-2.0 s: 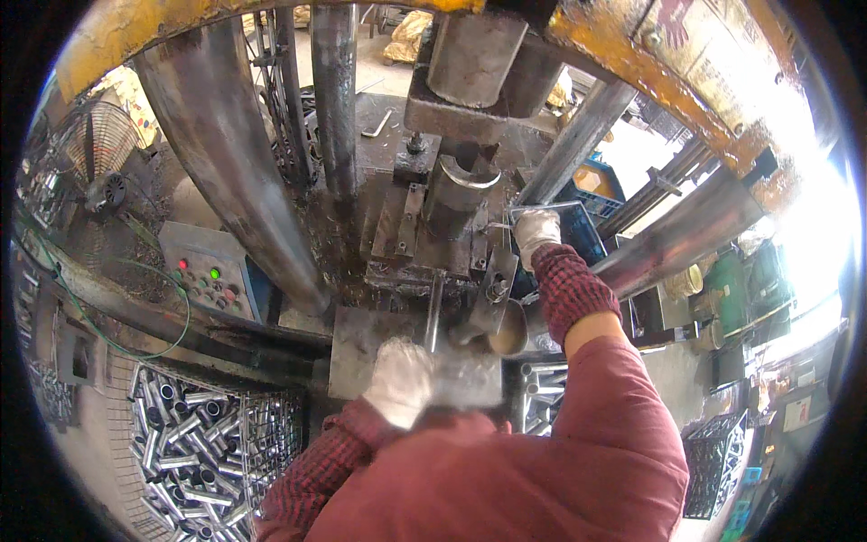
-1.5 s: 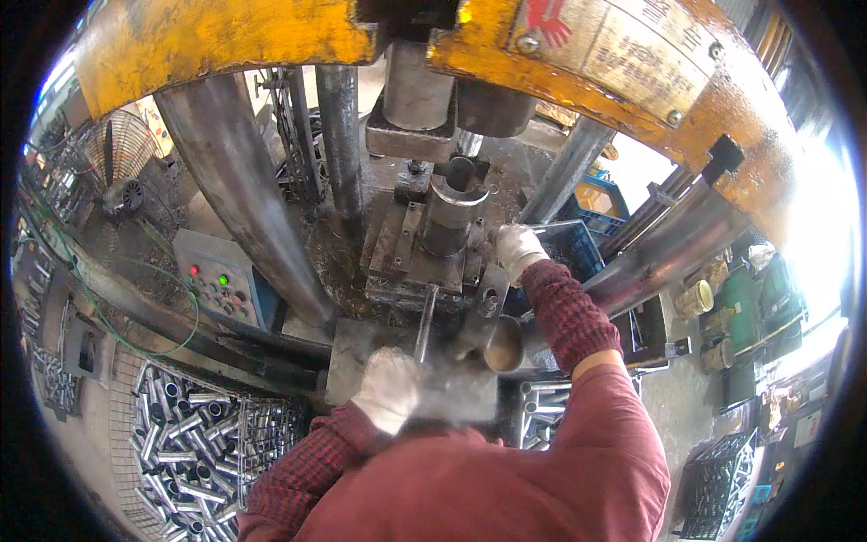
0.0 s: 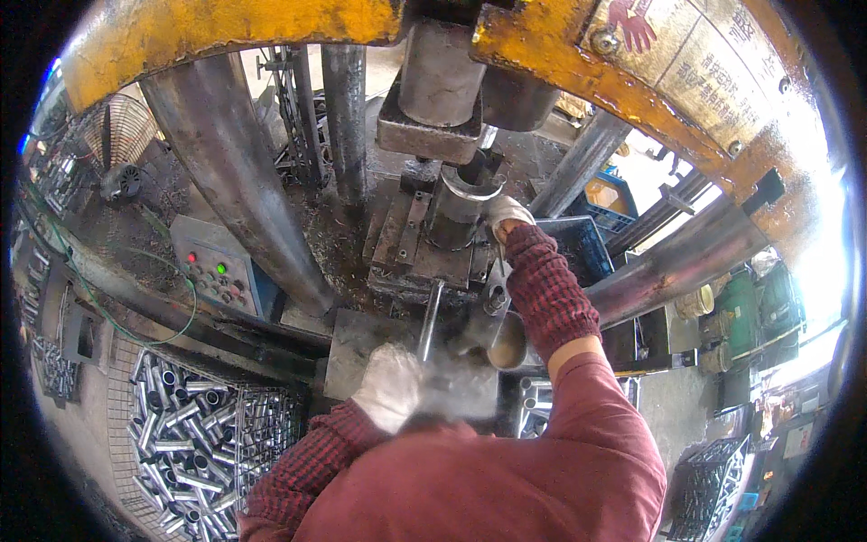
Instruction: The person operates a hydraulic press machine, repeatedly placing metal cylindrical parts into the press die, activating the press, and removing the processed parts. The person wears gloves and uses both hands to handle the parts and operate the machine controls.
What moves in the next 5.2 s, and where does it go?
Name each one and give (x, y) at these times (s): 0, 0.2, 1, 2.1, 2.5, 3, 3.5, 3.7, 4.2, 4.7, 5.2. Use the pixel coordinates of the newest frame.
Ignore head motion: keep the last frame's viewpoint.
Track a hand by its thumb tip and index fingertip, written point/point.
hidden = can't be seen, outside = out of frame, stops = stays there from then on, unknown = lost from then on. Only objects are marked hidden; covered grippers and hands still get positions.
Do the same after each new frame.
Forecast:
L-shaped metal hex key: (497, 238) (489, 230) hidden (527, 184) (514, 249) (503, 251) (503, 257) (503, 256) (500, 253) (504, 253) (541, 221)
right hand: (491, 214)/(490, 212) (494, 223)/(494, 219) (524, 209)/(530, 202) (522, 205)/(531, 205) (511, 260)/(528, 262) (498, 263)/(516, 271) (495, 266)/(508, 271) (497, 267)/(512, 267) (492, 266)/(507, 268) (500, 267)/(513, 267) (519, 256)/(522, 251)

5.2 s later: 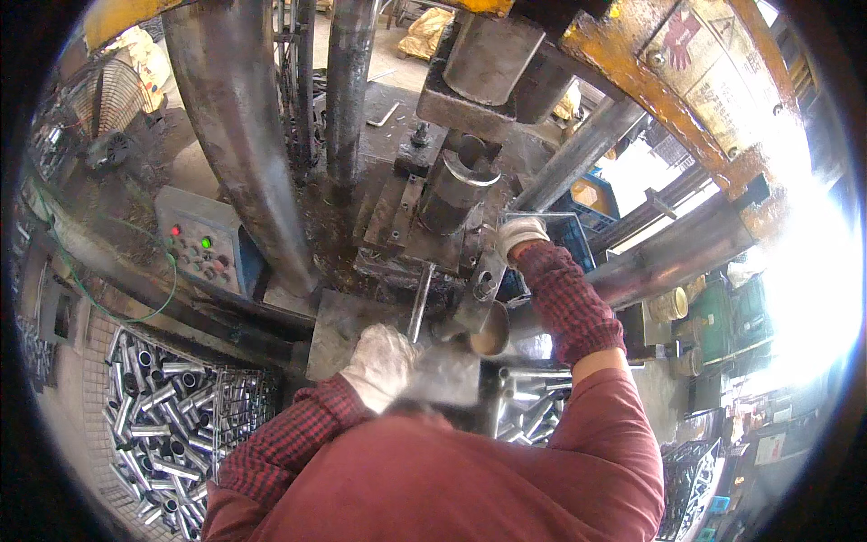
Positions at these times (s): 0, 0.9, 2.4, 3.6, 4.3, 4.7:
L-shaped metal hex key: (528, 214) (521, 216) (525, 238) (493, 263) (494, 256) (508, 242)
right hand: (505, 247)/(508, 242) (514, 207)/(514, 204) (524, 235)/(520, 225) (502, 276)/(506, 278) (509, 270)/(511, 269) (504, 243)/(509, 244)

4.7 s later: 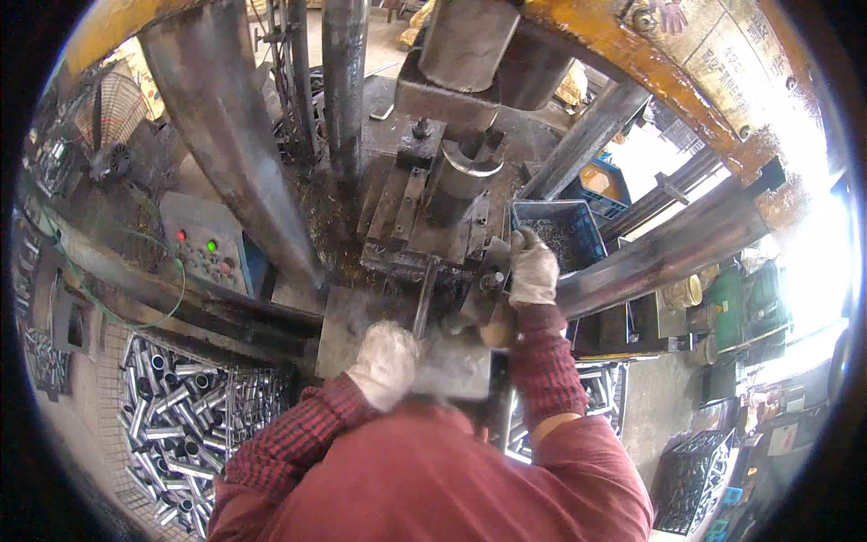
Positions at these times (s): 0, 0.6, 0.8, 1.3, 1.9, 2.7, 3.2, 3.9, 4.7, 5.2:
L-shaped metal hex key: (516, 232) (507, 205) (504, 196) (528, 185) (514, 217) (533, 218) (496, 222) hidden hidden hidden
left hand: (409, 362)/(407, 354) (416, 370)/(411, 367) (414, 369)/(407, 365) (420, 354)/(412, 351) (420, 352)/(413, 353) (410, 357)/(417, 346) (408, 359)/(413, 352) (466, 260)/(481, 235) (467, 255)/(475, 227) (478, 245)/(479, 215)
right hand: (511, 234)/(518, 235) (484, 202)/(489, 191) (485, 220)/(497, 204) (532, 214)/(535, 197) (520, 225)/(531, 227) (557, 180)/(539, 184) (492, 179)/(479, 184) (489, 191)/(491, 187) (465, 185)/(470, 190) (467, 179)/(466, 183)

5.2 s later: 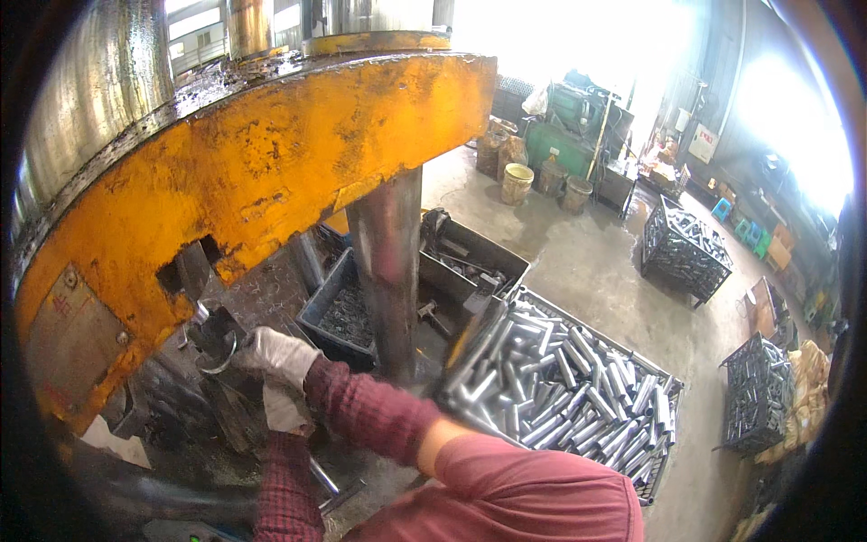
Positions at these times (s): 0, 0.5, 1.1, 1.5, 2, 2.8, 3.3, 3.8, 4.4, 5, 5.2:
L-shaped metal hex key: hidden hidden (293, 347) (287, 354) (286, 375) (270, 311) (259, 315) (259, 334) (261, 387) (263, 350) (241, 347)
left hand: (303, 379)/(284, 357) (314, 380)/(297, 366) (307, 368)/(301, 357) (309, 369)/(302, 369) (286, 401)/(277, 393) (286, 497)/(279, 488) (294, 508)/(288, 502) (294, 507)/(289, 502) (288, 520)/(284, 515) (293, 515)/(287, 510) (293, 512)/(288, 507)
right hand: (234, 362)/(241, 361) (243, 355)/(241, 341) (281, 333)/(285, 330) (272, 346)/(275, 344) (251, 331)/(256, 341) (260, 329)/(263, 322) (258, 322)/(260, 325) (261, 348)/(266, 338) (256, 385)/(253, 370) (250, 338)/(252, 337) (255, 358)/(241, 336)

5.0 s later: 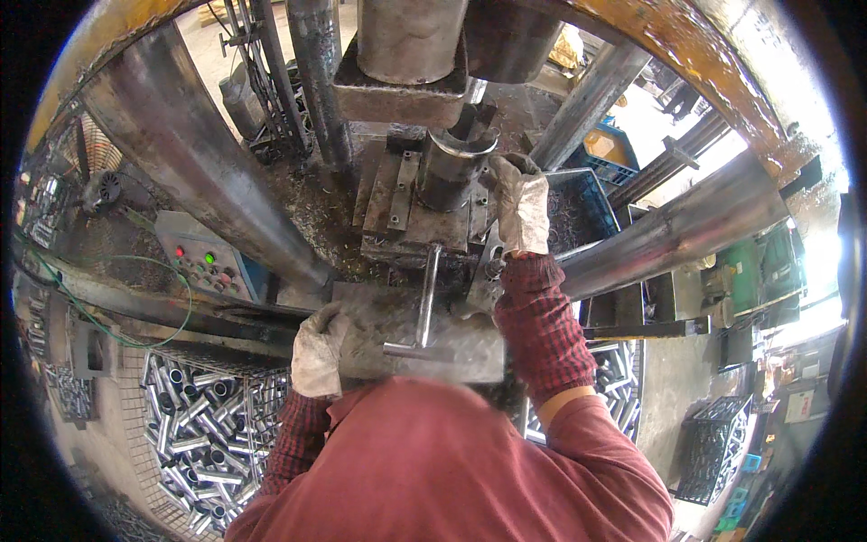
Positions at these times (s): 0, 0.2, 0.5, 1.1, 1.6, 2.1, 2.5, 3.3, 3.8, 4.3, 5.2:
L-shaped metal hex key: (493, 176) (482, 155) (537, 176) (523, 183) (519, 189) (526, 160) (499, 179) (537, 177) (501, 201) stops
left hand: (344, 321)/(340, 310) (347, 319)/(344, 309) (361, 315)/(359, 304) (355, 312)/(353, 302) (358, 316)/(354, 307) (333, 324)/(334, 314) (340, 322)/(339, 313) (334, 326)/(331, 317) (327, 329)/(327, 319) (326, 330)/(325, 320) (404, 329)/(399, 323)
right hand: (495, 156)/(491, 156) (486, 177)/(490, 147) (512, 189)/(527, 188) (515, 179)/(509, 170) (552, 170)/(521, 162) (536, 151)/(516, 147) (488, 184)/(489, 174) (516, 194)/(525, 198) (505, 216)/(511, 219) (504, 225)/(506, 222) (512, 207)/(514, 210)

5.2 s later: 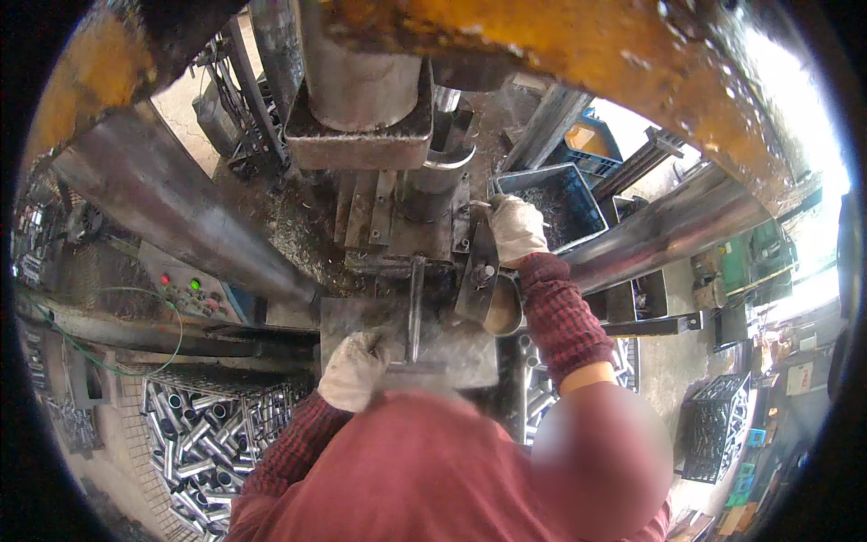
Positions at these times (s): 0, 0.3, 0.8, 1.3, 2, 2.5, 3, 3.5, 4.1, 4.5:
L-shaped metal hex key: (482, 206) (487, 196) (493, 181) (488, 170) (480, 174) (489, 184) (486, 176) (474, 176) stops
left hand: (394, 343)/(389, 337) (414, 342)/(412, 337) (426, 356)/(409, 349) (418, 352)/(402, 349) (409, 345)/(398, 343) (420, 344)/(408, 345) (420, 345)/(410, 345) (412, 345)/(402, 345) stops
right hand: (494, 210)/(497, 213) (496, 192)/(495, 183) (501, 200)/(500, 193) (500, 189)/(502, 189) (485, 194)/(489, 192) (479, 192)/(491, 193) (481, 193)/(491, 195) (479, 194)/(485, 195) (475, 195)/(476, 193) (467, 190)/(469, 189)

